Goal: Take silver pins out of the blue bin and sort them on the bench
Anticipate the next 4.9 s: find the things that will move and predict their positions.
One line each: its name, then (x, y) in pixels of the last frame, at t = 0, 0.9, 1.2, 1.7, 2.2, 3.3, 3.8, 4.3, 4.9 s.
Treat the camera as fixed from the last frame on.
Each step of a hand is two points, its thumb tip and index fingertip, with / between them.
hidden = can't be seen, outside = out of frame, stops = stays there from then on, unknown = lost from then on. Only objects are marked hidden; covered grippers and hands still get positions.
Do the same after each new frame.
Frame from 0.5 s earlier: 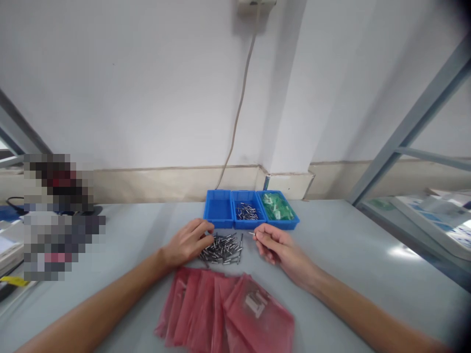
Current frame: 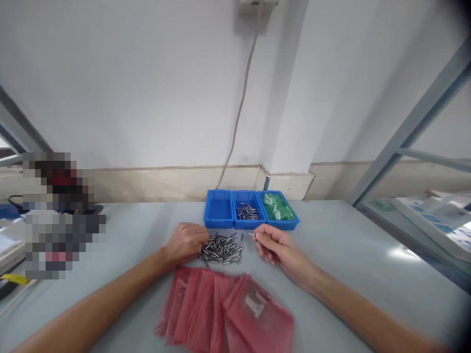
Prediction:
silver pin: (252, 234) (253, 231) (257, 228) (252, 231) (251, 232) (256, 237) (241, 252) (248, 239) (253, 229)
left hand: (198, 236)/(199, 248) (199, 229)/(193, 244) (202, 229)/(199, 246) (208, 232)/(205, 245) (220, 244)/(217, 239) (222, 252)/(228, 239) (225, 262)/(229, 240) stops
right hand: (254, 231)/(256, 241) (256, 229)/(256, 239) (257, 229)/(258, 236) (254, 235)/(255, 240) (253, 237)/(257, 238) (253, 239)/(256, 243) (248, 252)/(244, 259) (250, 239)/(248, 246) (254, 234)/(260, 239)

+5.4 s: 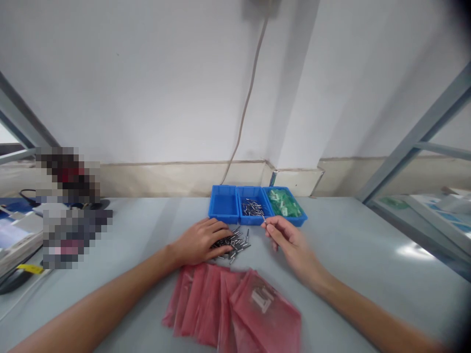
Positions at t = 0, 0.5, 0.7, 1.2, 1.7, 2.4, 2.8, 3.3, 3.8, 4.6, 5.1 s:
silver pin: (265, 222) (256, 233) (255, 233) (258, 232) (257, 230) (262, 222) (265, 220) (265, 218) (263, 222) (262, 223) (260, 224)
right hand: (267, 223)/(263, 226) (258, 235)/(262, 237) (259, 234)/(260, 240) (259, 234)/(263, 242) (259, 233)/(260, 243) (264, 226)/(264, 233) (265, 225)/(267, 230) (265, 222)/(265, 228) (266, 220)/(262, 225) (261, 225)/(264, 228) (260, 225)/(261, 228)

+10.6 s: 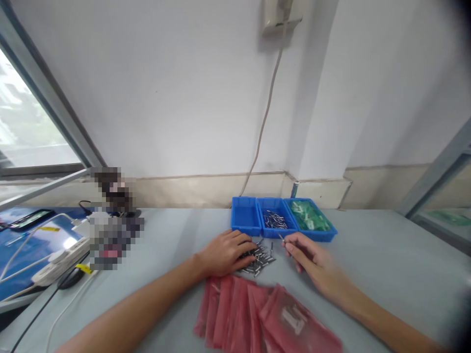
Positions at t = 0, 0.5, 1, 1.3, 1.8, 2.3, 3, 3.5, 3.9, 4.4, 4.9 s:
silver pin: (282, 238) (283, 237) (284, 237) (284, 240) (286, 240) (284, 240) (284, 241) (284, 243) (289, 231) (280, 233) (279, 237)
right hand: (286, 242)/(282, 248) (288, 242)/(284, 248) (289, 241)/(283, 244) (289, 242)/(284, 243) (288, 240)/(286, 242) (286, 242)/(284, 245) (287, 242)/(285, 247) (285, 245)/(285, 247) (290, 231)/(285, 236) (283, 237)/(282, 241) (282, 240)/(283, 243)

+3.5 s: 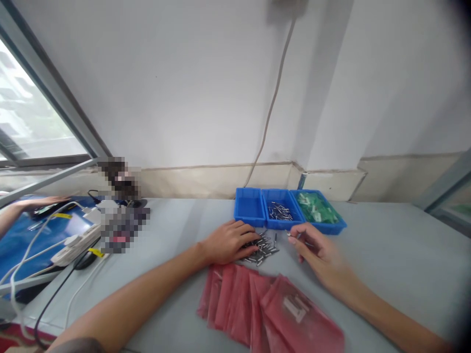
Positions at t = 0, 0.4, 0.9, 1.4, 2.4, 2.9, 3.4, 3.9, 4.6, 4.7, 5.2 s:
silver pin: (289, 234) (294, 223) (285, 225) (284, 229) (287, 226) (290, 224) (293, 222) (291, 225) (285, 228) (278, 237) (273, 249)
right hand: (290, 236)/(290, 239) (296, 223)/(290, 227) (288, 229)/(287, 232) (287, 232)/(288, 234) (291, 228)/(289, 232) (294, 226)/(291, 231) (296, 225)/(295, 227) (292, 228)/(294, 234) (286, 227)/(285, 230) (280, 238)/(277, 237) (275, 249)/(275, 253)

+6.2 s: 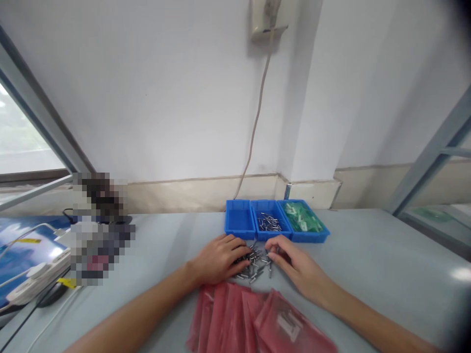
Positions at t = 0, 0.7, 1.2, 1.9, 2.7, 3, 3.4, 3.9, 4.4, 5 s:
silver pin: (268, 252) (274, 243) (274, 243) (275, 242) (278, 246) (277, 243) (278, 238) (275, 240) stops
right hand: (271, 251)/(266, 253) (275, 244)/(274, 248) (276, 243)/(275, 247) (277, 243)/(278, 244) (280, 240)/(278, 252) (279, 243)/(280, 249) (280, 239)/(280, 250) (278, 243)/(280, 252) stops

